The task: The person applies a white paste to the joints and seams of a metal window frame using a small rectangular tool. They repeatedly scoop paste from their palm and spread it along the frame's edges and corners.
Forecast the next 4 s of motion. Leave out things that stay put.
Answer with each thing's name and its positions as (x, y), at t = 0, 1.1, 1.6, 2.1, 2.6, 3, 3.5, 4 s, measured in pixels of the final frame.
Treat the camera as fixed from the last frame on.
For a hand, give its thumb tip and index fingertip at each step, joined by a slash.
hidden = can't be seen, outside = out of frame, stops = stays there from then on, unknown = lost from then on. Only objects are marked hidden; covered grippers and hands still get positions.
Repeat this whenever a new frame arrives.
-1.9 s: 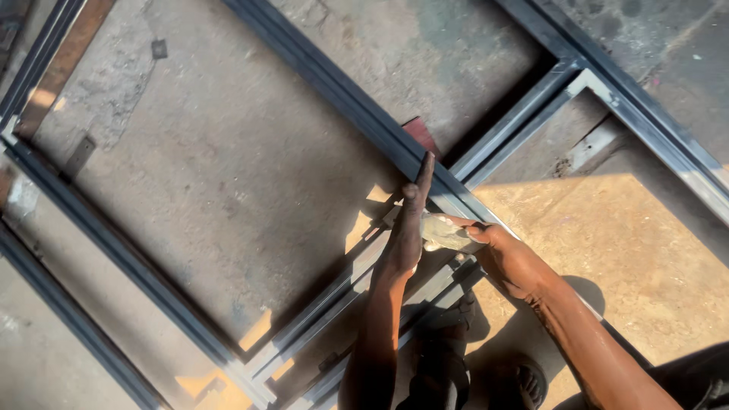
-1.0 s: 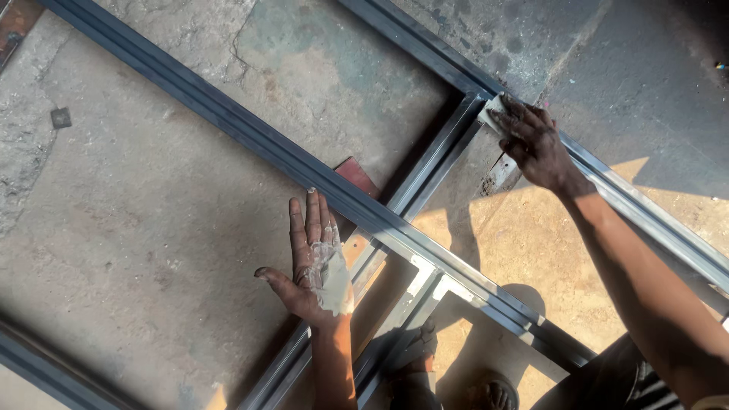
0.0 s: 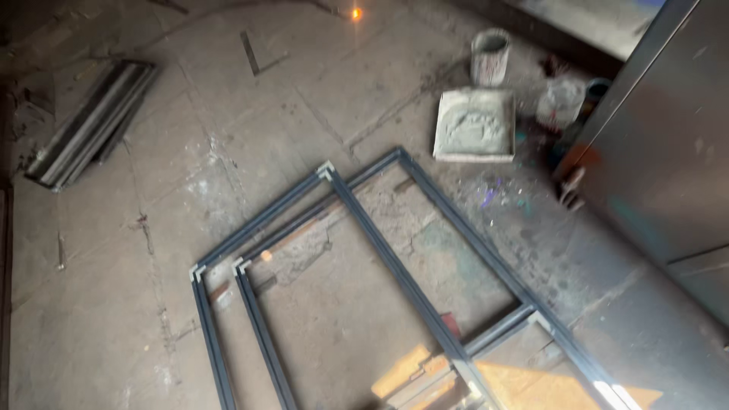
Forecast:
left hand: (387, 355)/(441, 365) (262, 90)/(313, 121) (410, 155)/(435, 202) (498, 170)/(512, 198) (475, 198)/(487, 222) (462, 203)/(474, 226) stops
right hand: (494, 339)/(484, 319) (360, 198)/(368, 195) (498, 225)/(500, 224) (510, 284)/(524, 289) (514, 287)/(530, 284) (510, 287)/(528, 280) (513, 286)/(531, 280) (510, 281)/(526, 290)

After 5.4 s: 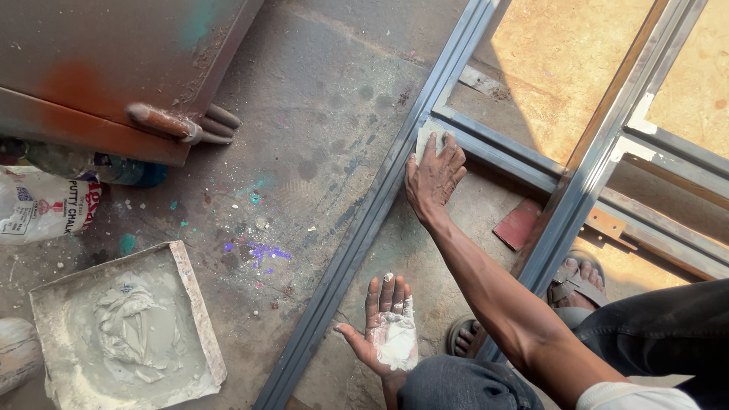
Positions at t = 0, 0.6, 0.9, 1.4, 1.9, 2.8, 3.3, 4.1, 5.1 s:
small rectangular metal putty scraper: (433, 145) (378, 218) (424, 224) (448, 118) (439, 179) (417, 157) (460, 153) (409, 240) (350, 273)
left hand: (338, 328)/(376, 282) (302, 312)/(325, 257) (274, 309)/(293, 239) (293, 333)/(309, 268) (311, 299)/(333, 236) (317, 266)/(330, 222) (300, 278)/(314, 224) (322, 295)/(331, 242) (248, 328)/(241, 265)
right hand: (412, 156)/(436, 131) (379, 238)/(381, 212) (438, 238)/(421, 217) (470, 121)/(482, 139) (448, 179)/(452, 182) (429, 165)/(422, 159) (467, 162)/(465, 155) (422, 239)/(409, 230) (376, 273)/(349, 269)

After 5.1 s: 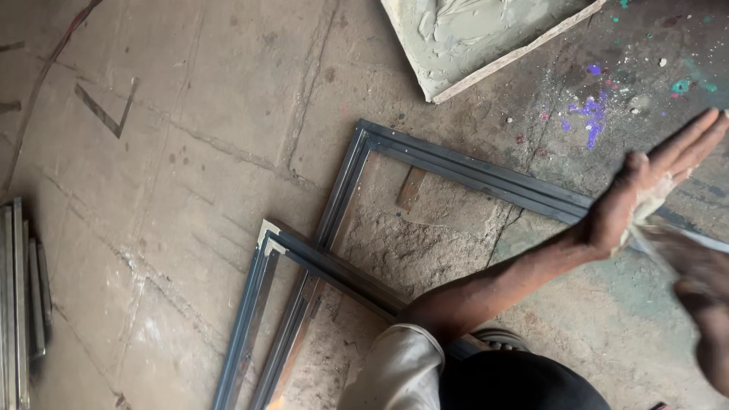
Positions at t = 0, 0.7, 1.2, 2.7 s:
small rectangular metal putty scraper: (652, 245) (686, 200) (406, 136) (356, 122)
left hand: (594, 137)/(670, 107) (29, 376)/(89, 265) (90, 246)/(127, 192) (217, 211)/(248, 185)
right hand: (667, 282)/(656, 243) outside/(652, 156) (419, 139)/(417, 125) (361, 142)/(345, 127)

